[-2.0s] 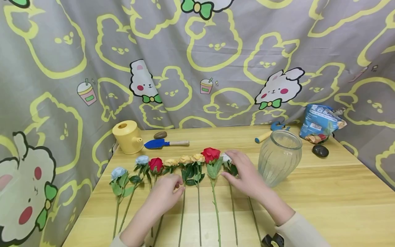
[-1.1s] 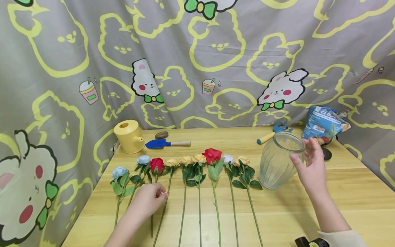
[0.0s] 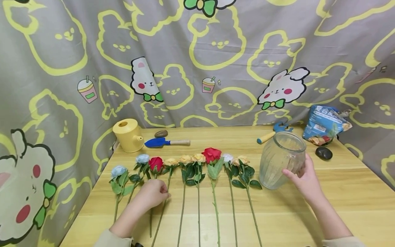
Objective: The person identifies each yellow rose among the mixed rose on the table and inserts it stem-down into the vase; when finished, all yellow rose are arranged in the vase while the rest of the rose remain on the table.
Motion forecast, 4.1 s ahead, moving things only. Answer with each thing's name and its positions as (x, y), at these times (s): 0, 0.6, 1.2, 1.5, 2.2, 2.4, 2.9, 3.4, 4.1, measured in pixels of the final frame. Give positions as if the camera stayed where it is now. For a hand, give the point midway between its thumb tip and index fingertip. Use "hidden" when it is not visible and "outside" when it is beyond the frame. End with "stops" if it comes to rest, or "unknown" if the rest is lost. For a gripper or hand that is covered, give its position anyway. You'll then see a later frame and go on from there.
yellow rose: (171, 162) (171, 162) (167, 152) (179, 126) (236, 51) (249, 26) (275, 41) (297, 83) (313, 108)
left hand: (167, 197) (171, 199) (171, 187) (181, 166) (244, 105) (261, 89) (287, 96) (291, 127) (295, 140)

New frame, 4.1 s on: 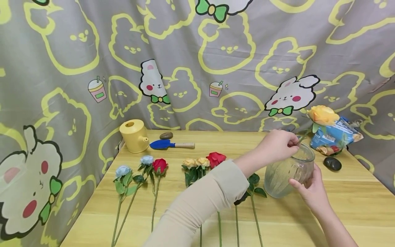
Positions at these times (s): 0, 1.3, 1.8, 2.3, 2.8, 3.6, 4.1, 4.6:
yellow rose: (323, 116) (341, 143) stops
yellow rose: (189, 163) (189, 163) (189, 163) (189, 163) (190, 163) (187, 154) (194, 131) (226, 84)
left hand: (302, 149) (238, 147) (183, 185) (186, 208) (187, 206) (184, 195) (190, 174) (227, 137)

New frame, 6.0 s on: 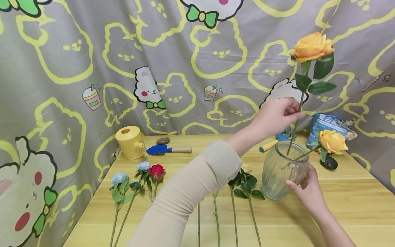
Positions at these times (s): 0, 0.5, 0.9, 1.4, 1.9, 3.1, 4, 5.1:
yellow rose: (312, 49) (311, 89) (314, 96) (294, 105) (294, 124) (290, 122) stops
yellow rose: (198, 166) (198, 166) (198, 166) (198, 166) (198, 166) (198, 166) (198, 166) (192, 152)
left hand: (305, 115) (296, 143) (297, 148) (295, 143) (291, 140) (243, 146) (197, 204) (198, 190)

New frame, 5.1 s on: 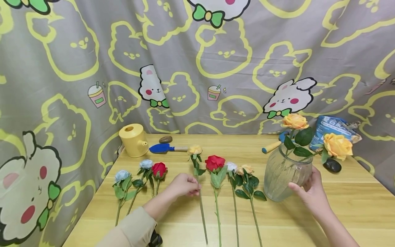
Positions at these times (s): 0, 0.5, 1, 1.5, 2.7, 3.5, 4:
yellow rose: (195, 151) (197, 135) (223, 101) (251, 64) (285, 94) (282, 123) (283, 124)
left hand: (201, 189) (206, 174) (232, 148) (263, 122) (288, 138) (286, 136) (287, 140)

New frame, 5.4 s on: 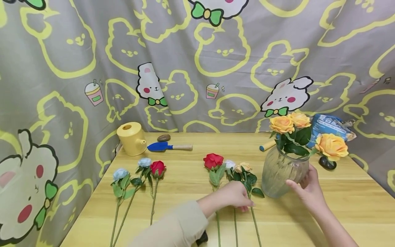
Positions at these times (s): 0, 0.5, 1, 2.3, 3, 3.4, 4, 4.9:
yellow rose: (244, 167) (244, 167) (249, 169) (231, 74) (261, 96) (272, 107) (276, 112) (287, 135)
left hand: (251, 209) (255, 210) (257, 210) (262, 126) (281, 138) (284, 145) (286, 153) (283, 142)

